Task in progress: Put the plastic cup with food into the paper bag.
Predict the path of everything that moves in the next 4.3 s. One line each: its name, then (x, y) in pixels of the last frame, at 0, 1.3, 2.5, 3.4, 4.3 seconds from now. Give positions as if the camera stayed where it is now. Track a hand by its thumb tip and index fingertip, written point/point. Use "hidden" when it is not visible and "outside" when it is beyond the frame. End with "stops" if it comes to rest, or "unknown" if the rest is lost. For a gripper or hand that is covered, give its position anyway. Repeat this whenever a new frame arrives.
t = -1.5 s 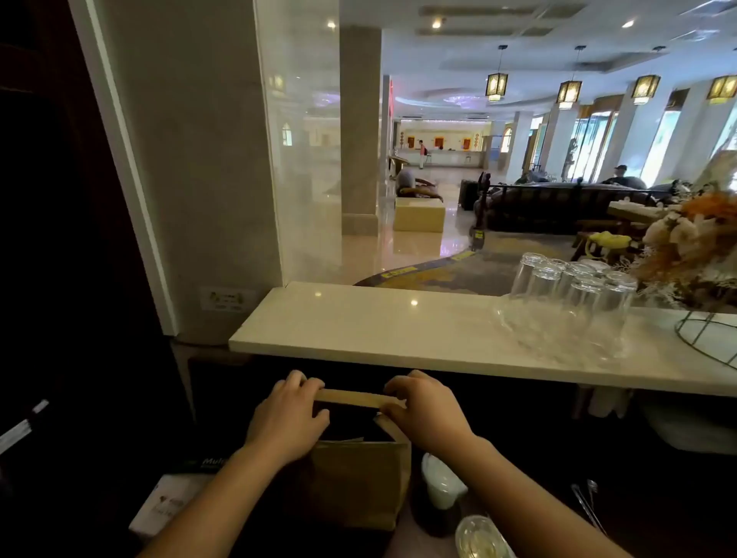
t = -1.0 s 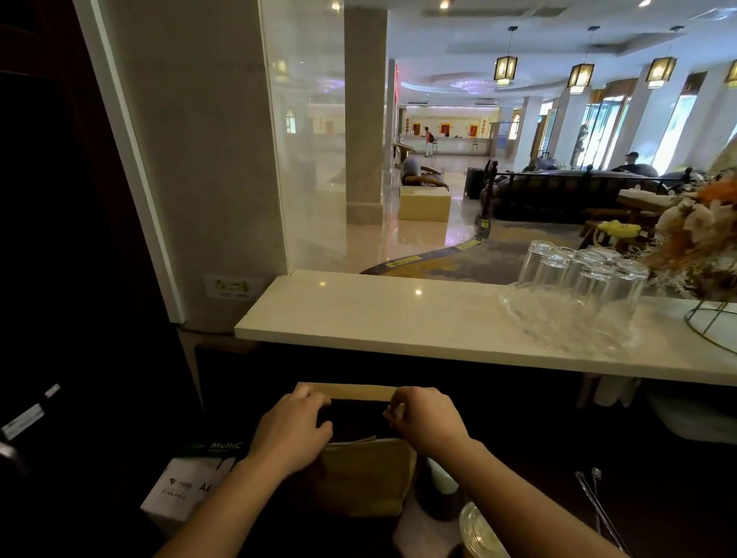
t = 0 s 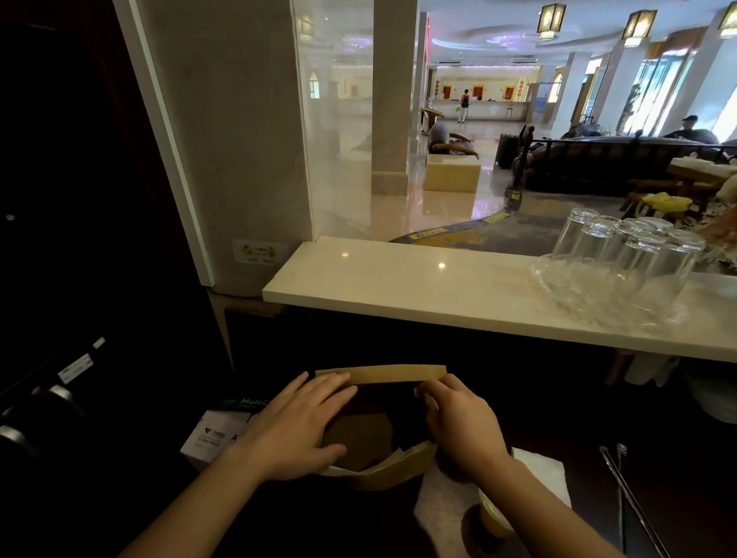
lidded plastic cup with orange contents: (493, 518) (492, 495) (400, 380) (349, 438) (339, 440)
left hand: (350, 448)/(357, 381) (350, 483)/(353, 382) (348, 483)/(346, 380) (340, 480)/(336, 376) (345, 475)/(340, 372)
right hand: (424, 403)/(417, 388) (477, 483)/(503, 436) (403, 411)/(417, 327) (348, 469)/(352, 412) (335, 476)/(335, 413)

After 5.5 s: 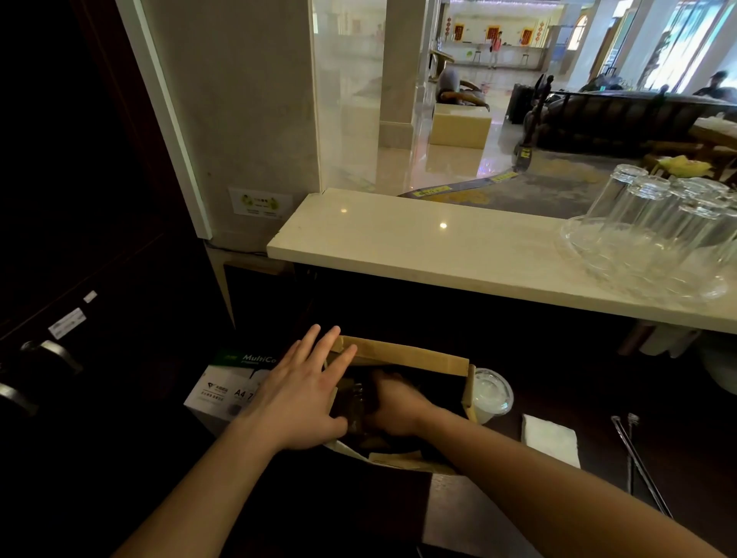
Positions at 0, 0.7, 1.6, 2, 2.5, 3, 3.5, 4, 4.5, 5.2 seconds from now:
brown paper bag: (401, 403) (402, 396) (407, 403) (404, 403) (404, 404) (416, 398) (428, 398) stops
lidded plastic cup with orange contents: (355, 407) (381, 405) stops
lidded plastic cup with white contents: (489, 394) (489, 394) (505, 384) (517, 343) (404, 384) (431, 399) (416, 397) (408, 406) stops
left hand: (348, 417)/(354, 338) (379, 431)/(357, 338) (386, 459)/(362, 342) (384, 457)/(361, 339) (391, 453)/(366, 336) (404, 446)/(379, 338) (413, 450)/(394, 341) (418, 446)/(394, 338) (416, 443)/(393, 338) (418, 440)/(392, 336)
right hand: (361, 416)/(359, 376) (498, 384)/(500, 371) (487, 406)/(499, 353) (488, 361)/(503, 293) (387, 405)/(388, 330) (419, 420)/(417, 356) (409, 423)/(409, 372) (408, 432)/(403, 374) (413, 427)/(399, 376) (411, 426)/(401, 379)

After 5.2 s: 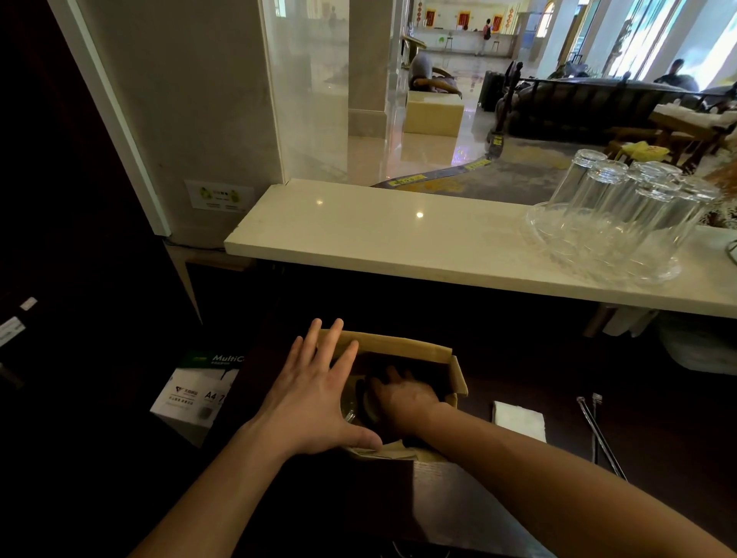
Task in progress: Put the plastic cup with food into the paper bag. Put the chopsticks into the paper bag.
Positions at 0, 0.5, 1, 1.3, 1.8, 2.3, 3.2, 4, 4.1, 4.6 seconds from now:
brown paper bag: (398, 395) (392, 394) (385, 393) (382, 393) (383, 397) (384, 395) (382, 394) (375, 396) stops
pair of wrapped dark chopsticks: (598, 435) (598, 435) (598, 435) (598, 435) (598, 435) (605, 422) (590, 416) (529, 314) (500, 305) (341, 349)
left hand: (382, 439)/(356, 332) (377, 432)/(352, 331) (377, 416)/(350, 331) (379, 418)/(350, 333) (380, 414)/(348, 333) (374, 415)/(347, 339) (367, 409)/(346, 343) (360, 428)/(330, 337) (362, 432)/(329, 336) (356, 434)/(317, 333)
right hand: (381, 421)/(370, 374) (371, 414)/(368, 379) (387, 381)/(381, 371) (453, 366)/(447, 360) (521, 411)/(520, 402) (576, 439)/(587, 423) (592, 441)/(598, 449) (515, 318)/(505, 313) (488, 312)/(475, 303) (353, 367)/(337, 358)

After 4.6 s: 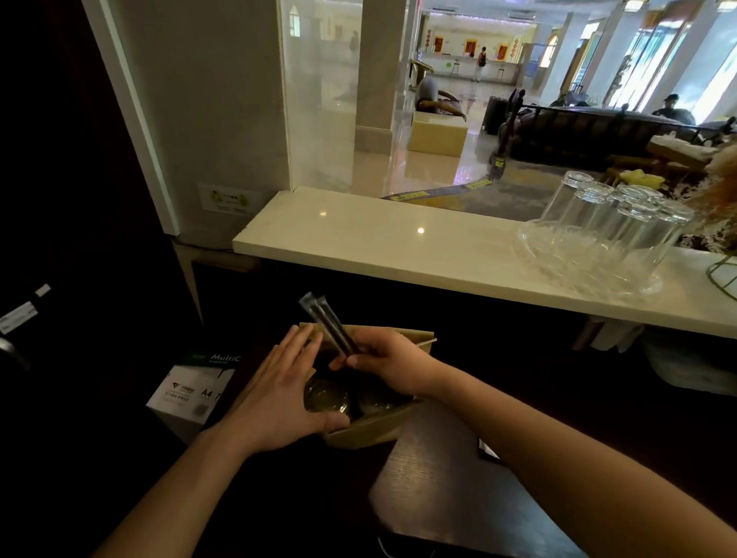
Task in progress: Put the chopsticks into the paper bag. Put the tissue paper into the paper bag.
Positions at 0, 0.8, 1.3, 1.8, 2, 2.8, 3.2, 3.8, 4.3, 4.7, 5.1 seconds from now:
pair of wrapped dark chopsticks: (339, 336) (338, 386) (334, 401) (335, 402) (334, 401) (357, 395) stops
folded white tissue paper: (488, 450) (488, 450) (488, 450) (488, 450) (488, 450) (488, 450) (505, 435) (495, 414) (480, 338) (394, 352) (356, 392)
left hand: (349, 419)/(317, 325) (348, 414)/(313, 320) (348, 418)/(312, 325) (350, 421)/(315, 326) (353, 420)/(320, 325) (364, 434)/(337, 326) (364, 439)/(336, 328) (364, 438)/(335, 330) (363, 434)/(334, 323) (361, 431)/(327, 317) (357, 429)/(322, 316)
right hand: (349, 358)/(334, 349) (372, 387)/(368, 382) (364, 387)/(357, 382) (362, 384)/(356, 380) (353, 382)/(349, 370) (485, 396)/(486, 384) (506, 437)/(519, 405) (495, 419)/(505, 410) (476, 335)/(482, 320) (392, 342)/(394, 326) (342, 379)/(341, 363)

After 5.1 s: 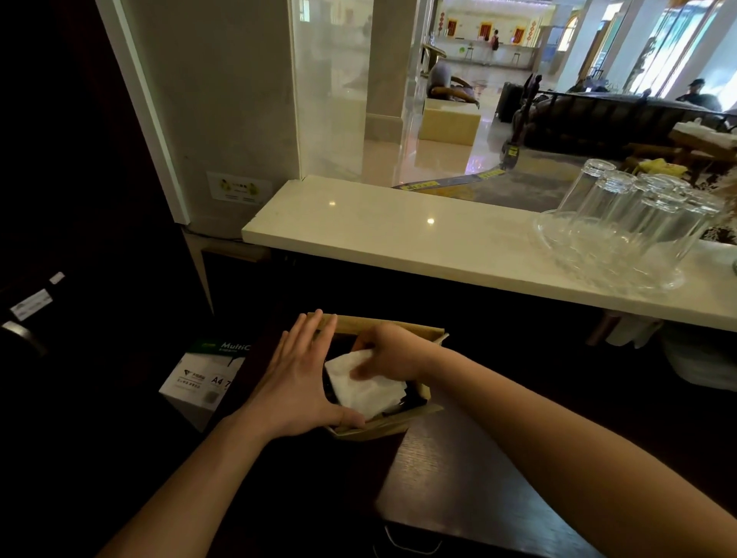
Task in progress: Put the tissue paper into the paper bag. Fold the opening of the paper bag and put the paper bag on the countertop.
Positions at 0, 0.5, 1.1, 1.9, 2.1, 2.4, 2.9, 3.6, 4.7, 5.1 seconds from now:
left hand: (366, 421)/(331, 307) (367, 424)/(337, 312) (370, 423)/(338, 314) (337, 427)/(300, 346) (323, 416)/(304, 370) (321, 402)/(305, 369) (306, 378)/(308, 373) (319, 347)/(299, 311) (325, 343)/(316, 317) (328, 345)/(319, 321)
right hand: (351, 371)/(351, 355) (363, 373)/(363, 362) (365, 381)/(367, 362) (481, 382)/(475, 369) (465, 424)/(455, 391) (424, 417)/(434, 376) (427, 387)/(428, 392) (424, 355)/(423, 346) (363, 327)/(344, 302) (359, 299)/(366, 305)

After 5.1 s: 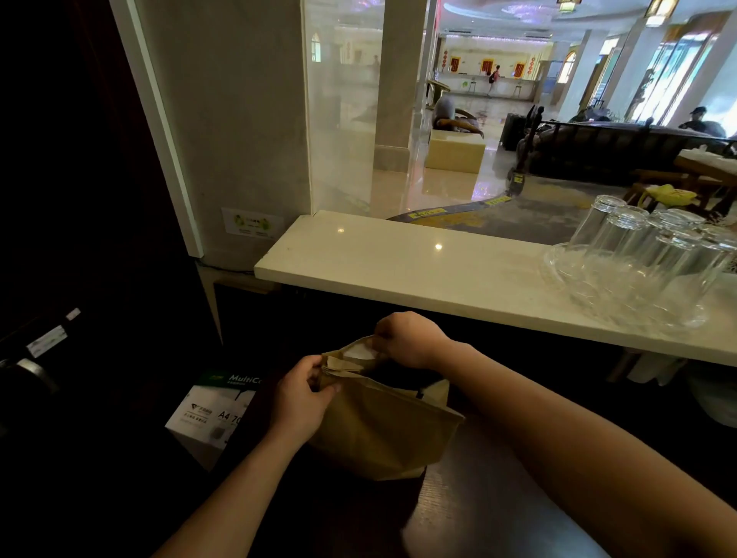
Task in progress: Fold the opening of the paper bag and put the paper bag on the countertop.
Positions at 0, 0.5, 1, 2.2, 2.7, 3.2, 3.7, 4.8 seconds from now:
brown paper bag: (386, 414) (380, 416) (378, 417) (381, 418) (379, 420) (371, 419) (370, 416) (449, 253)
left hand: (338, 386)/(329, 360) (347, 383)/(332, 358) (344, 382)/(332, 362) (376, 363)/(377, 359) (409, 365)/(406, 367) (349, 365)/(349, 365) (337, 364)/(346, 359) (363, 278)/(353, 266)
right hand: (370, 339)/(377, 345) (339, 346)/(345, 341) (332, 334)/(342, 330) (450, 390)/(447, 361) (407, 375)/(406, 377) (407, 375)/(407, 371) (404, 375)/(398, 356) (493, 177)/(473, 171)

